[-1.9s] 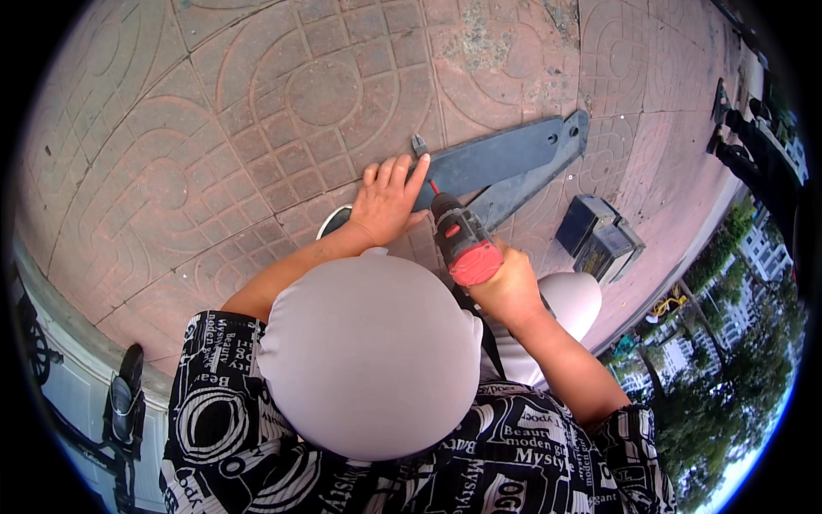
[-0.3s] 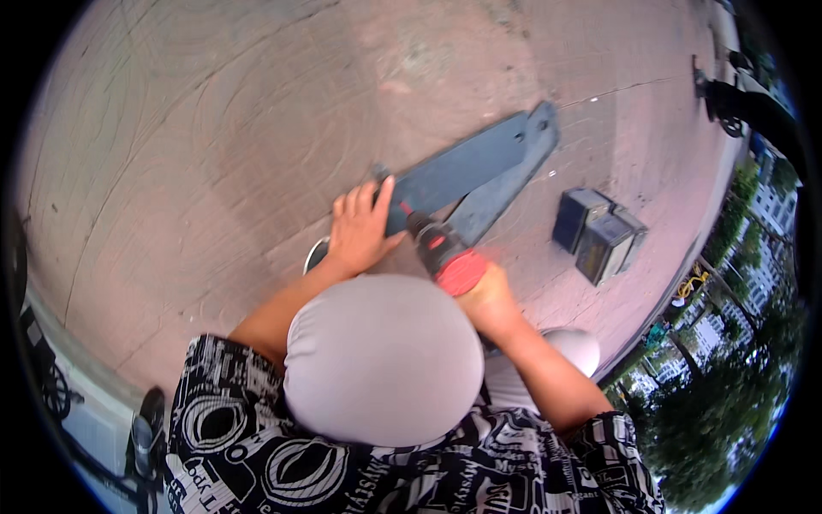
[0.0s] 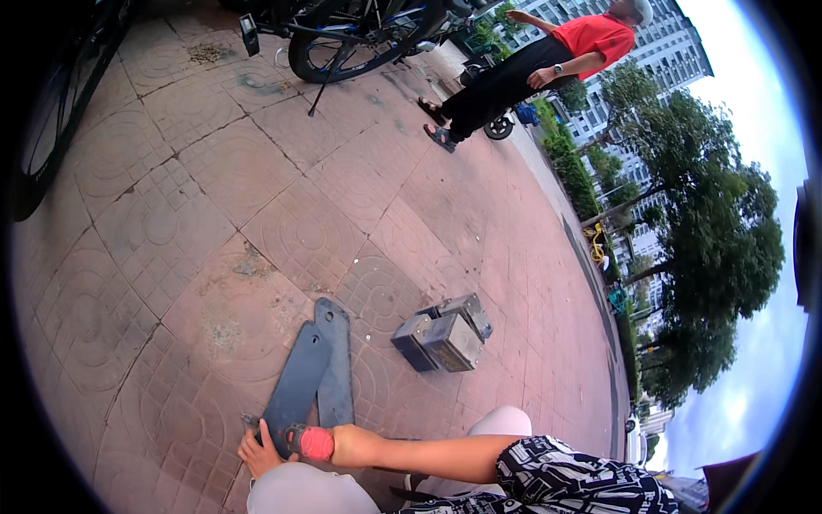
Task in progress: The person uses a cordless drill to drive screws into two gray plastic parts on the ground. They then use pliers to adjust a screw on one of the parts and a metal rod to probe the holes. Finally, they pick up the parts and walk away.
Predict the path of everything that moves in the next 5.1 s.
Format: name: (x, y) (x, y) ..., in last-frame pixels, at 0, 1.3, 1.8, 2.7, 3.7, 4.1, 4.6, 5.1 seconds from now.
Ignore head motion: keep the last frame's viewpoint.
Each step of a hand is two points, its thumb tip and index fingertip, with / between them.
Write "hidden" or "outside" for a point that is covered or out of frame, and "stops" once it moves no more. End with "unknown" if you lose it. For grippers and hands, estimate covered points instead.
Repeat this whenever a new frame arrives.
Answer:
red and black cordless drill: (308, 442) (295, 417) (294, 415) (319, 441) (315, 444) (332, 458) (332, 469) (368, 428)
long gray plastic panel: (295, 385) (289, 374) (292, 377) (293, 393) (295, 390) (303, 395) (293, 376) (326, 355)
left hand: (297, 448)/(260, 419) (259, 423)/(256, 414) (267, 432)/(256, 415) (298, 454)/(263, 419) (296, 455)/(264, 421) (299, 459)/(268, 423) (278, 444)/(276, 403) (294, 424)/(300, 382)
right hand: (321, 454)/(326, 447) (313, 440)/(318, 430) (307, 437)/(322, 437) (322, 459)/(331, 453) (319, 460)/(329, 448) (343, 473)/(339, 457) (359, 470)/(347, 451) (366, 460)/(362, 456)

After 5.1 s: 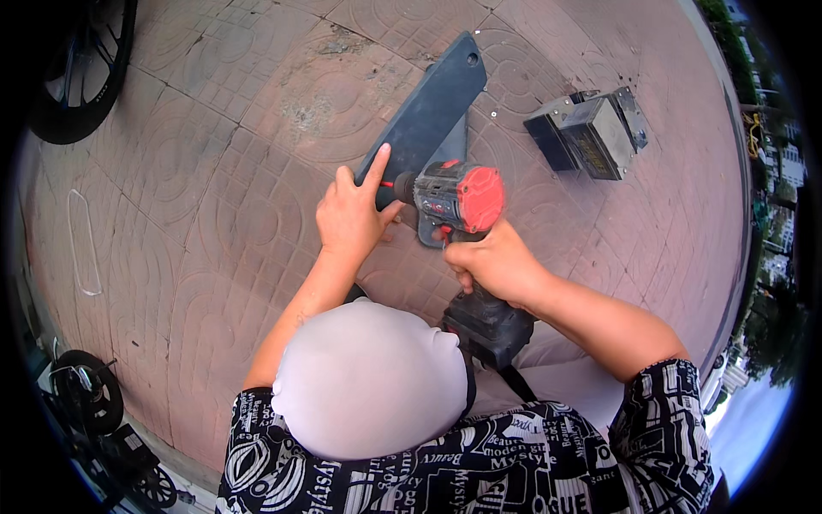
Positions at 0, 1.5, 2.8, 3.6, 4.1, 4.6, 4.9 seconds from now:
red and black cordless drill: (462, 212) (487, 235) (569, 154) stops
long gray plastic panel: (425, 118) (469, 123) (329, 118) (338, 132) (339, 134) (336, 137) (327, 130)
left hand: (382, 210)/(387, 150) (406, 174)/(438, 123) (310, 152)/(306, 148) (331, 166)/(319, 162) (327, 170)/(320, 168) (322, 173)/(317, 170) (323, 170)/(340, 163)
right hand: (448, 258)/(447, 253) (503, 232)/(498, 212) (550, 148)/(558, 142) (518, 203)/(527, 202) (452, 221)/(465, 220) (608, 429)/(600, 378) (588, 432)/(574, 378)

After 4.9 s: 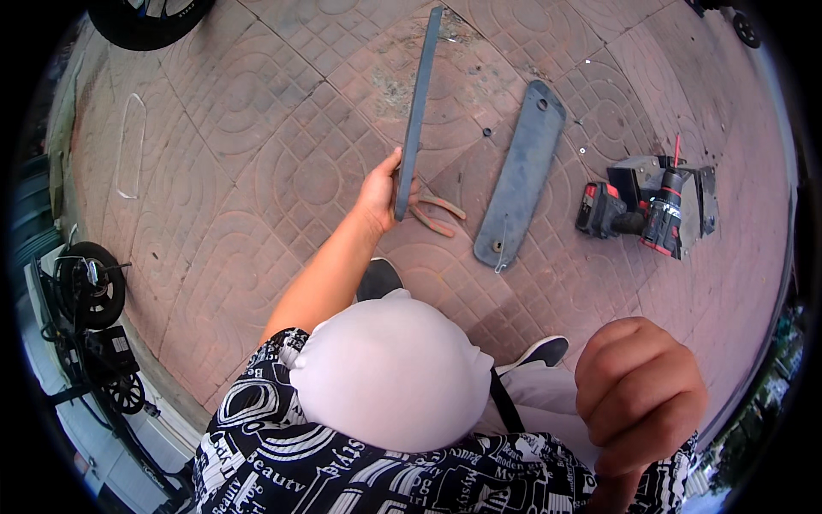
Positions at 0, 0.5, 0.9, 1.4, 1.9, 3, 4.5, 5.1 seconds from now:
long gray plastic panel: (417, 112) (393, 108) (365, 122) (380, 128) (410, 114) (464, 147) (467, 166) (455, 137)
red-handled pliers: (429, 206) (429, 206) (420, 203) (434, 209) (467, 201) (479, 200) (478, 208) (490, 197)
left hand: (402, 151)/(421, 148) (404, 150)/(446, 143) (328, 152)/(371, 146) (370, 174)/(372, 166) (393, 175)/(393, 158) (428, 197)/(433, 183) (425, 207)/(435, 195) (432, 184)/(434, 169)
right hand: (581, 509)/(592, 459) (497, 249)/(522, 250) (447, 214)/(452, 199) (441, 216)/(457, 210) (478, 199)/(462, 214) (499, 228)/(503, 213) (486, 227)/(499, 212) (495, 218)/(504, 208)

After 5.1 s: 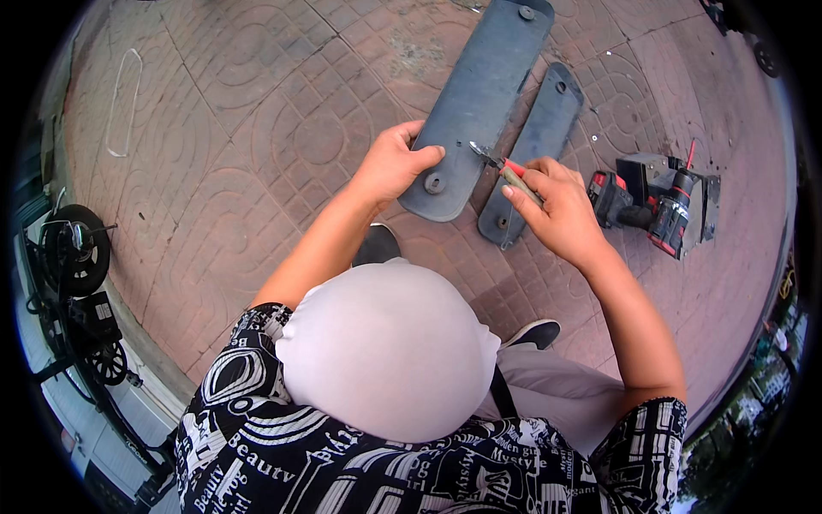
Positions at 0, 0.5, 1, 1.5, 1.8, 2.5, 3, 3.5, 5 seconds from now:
long gray plastic panel: (477, 105) (495, 128) (497, 139) (502, 158) (498, 153) (477, 94) (477, 94) (484, 101) (442, 66)
red-handled pliers: (507, 171) (506, 173) (505, 177) (506, 185) (503, 184) (503, 163) (504, 158) (502, 158) (467, 152)
left hand: (448, 150)/(449, 135) (453, 166)/(455, 151) (449, 175)/(455, 165) (453, 185)/(461, 176) (452, 182)/(460, 173) (454, 142)/(454, 127) (453, 142)/(452, 125) (452, 149)/(457, 130) (437, 142)/(434, 116)
right hand: (511, 192)/(519, 184) (524, 198)/(532, 181) (527, 198)/(538, 183) (528, 205)/(539, 189) (522, 207)/(535, 192) (499, 181)/(506, 187) (510, 186)/(523, 174) (515, 188)/(525, 174) (468, 176)/(487, 171)

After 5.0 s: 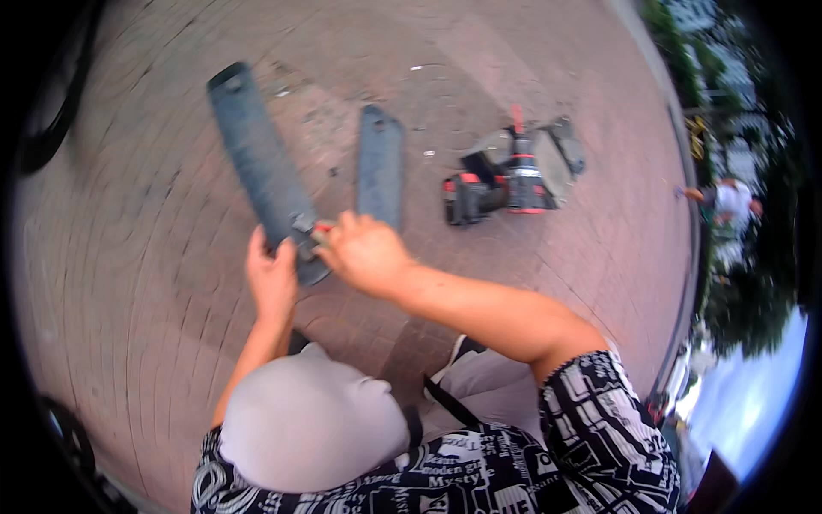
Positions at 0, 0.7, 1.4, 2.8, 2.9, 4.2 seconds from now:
long gray plastic panel: (265, 171) (276, 173) (333, 204) (361, 238) (362, 238) (337, 223)
red-handled pliers: (315, 234) (316, 237) (367, 224) (370, 248) (370, 248) (360, 246)
left hand: (287, 239)/(277, 216) (286, 244)/(283, 225) (317, 259)/(315, 234) (328, 289)/(338, 261) (328, 289)/(338, 261) (308, 279)/(315, 252)
right hand: (324, 254)/(339, 241) (308, 219)/(315, 252) (390, 238)/(390, 223) (395, 237)/(391, 229) (395, 237)/(390, 229) (383, 258)/(386, 240)

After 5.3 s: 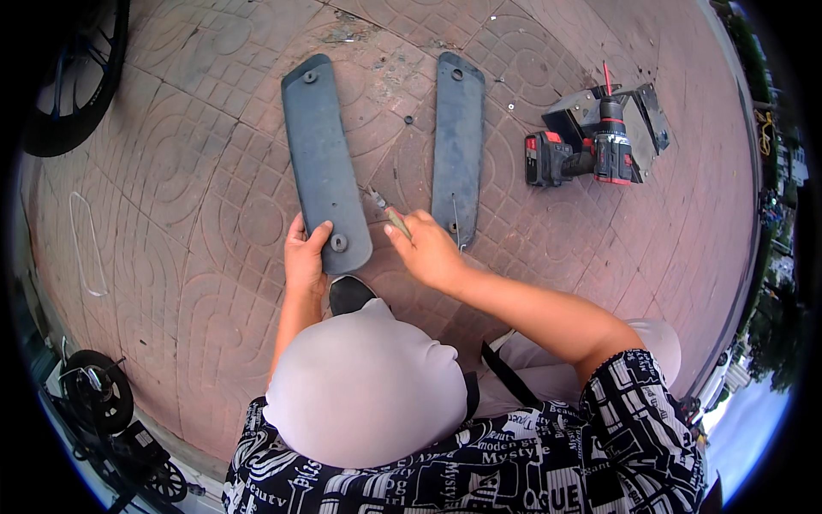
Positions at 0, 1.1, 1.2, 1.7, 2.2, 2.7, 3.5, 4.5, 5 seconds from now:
long gray plastic panel: (324, 163) (332, 186) (330, 186) (316, 188) (308, 192) (316, 193) (320, 192) (315, 186) (317, 183)
long gray plastic panel: (457, 150) (457, 150) (457, 150) (457, 150) (454, 141) (384, 159) (388, 163) (455, 135) (457, 137)
red-handled pliers: (396, 218) (391, 240) stops
thin metal rod: (457, 221) (456, 221) (455, 199) (463, 190) (483, 182) (436, 183) (448, 192) (478, 183) (475, 188)
left hand: (331, 224)/(325, 208) (354, 233)/(347, 226) (355, 233)/(348, 225) (336, 230)/(331, 225) (334, 228)/(329, 225) (344, 230)/(336, 222) (348, 232)/(340, 222) (341, 225)/(336, 218) (339, 224)/(338, 218)
right hand: (391, 229)/(401, 229) (456, 213)/(461, 195) (460, 212)/(466, 195) (465, 199)/(464, 191) (471, 194)/(484, 194) (426, 202)/(433, 202) (440, 201)/(444, 203) (469, 190)/(476, 193) (462, 191)/(472, 194)

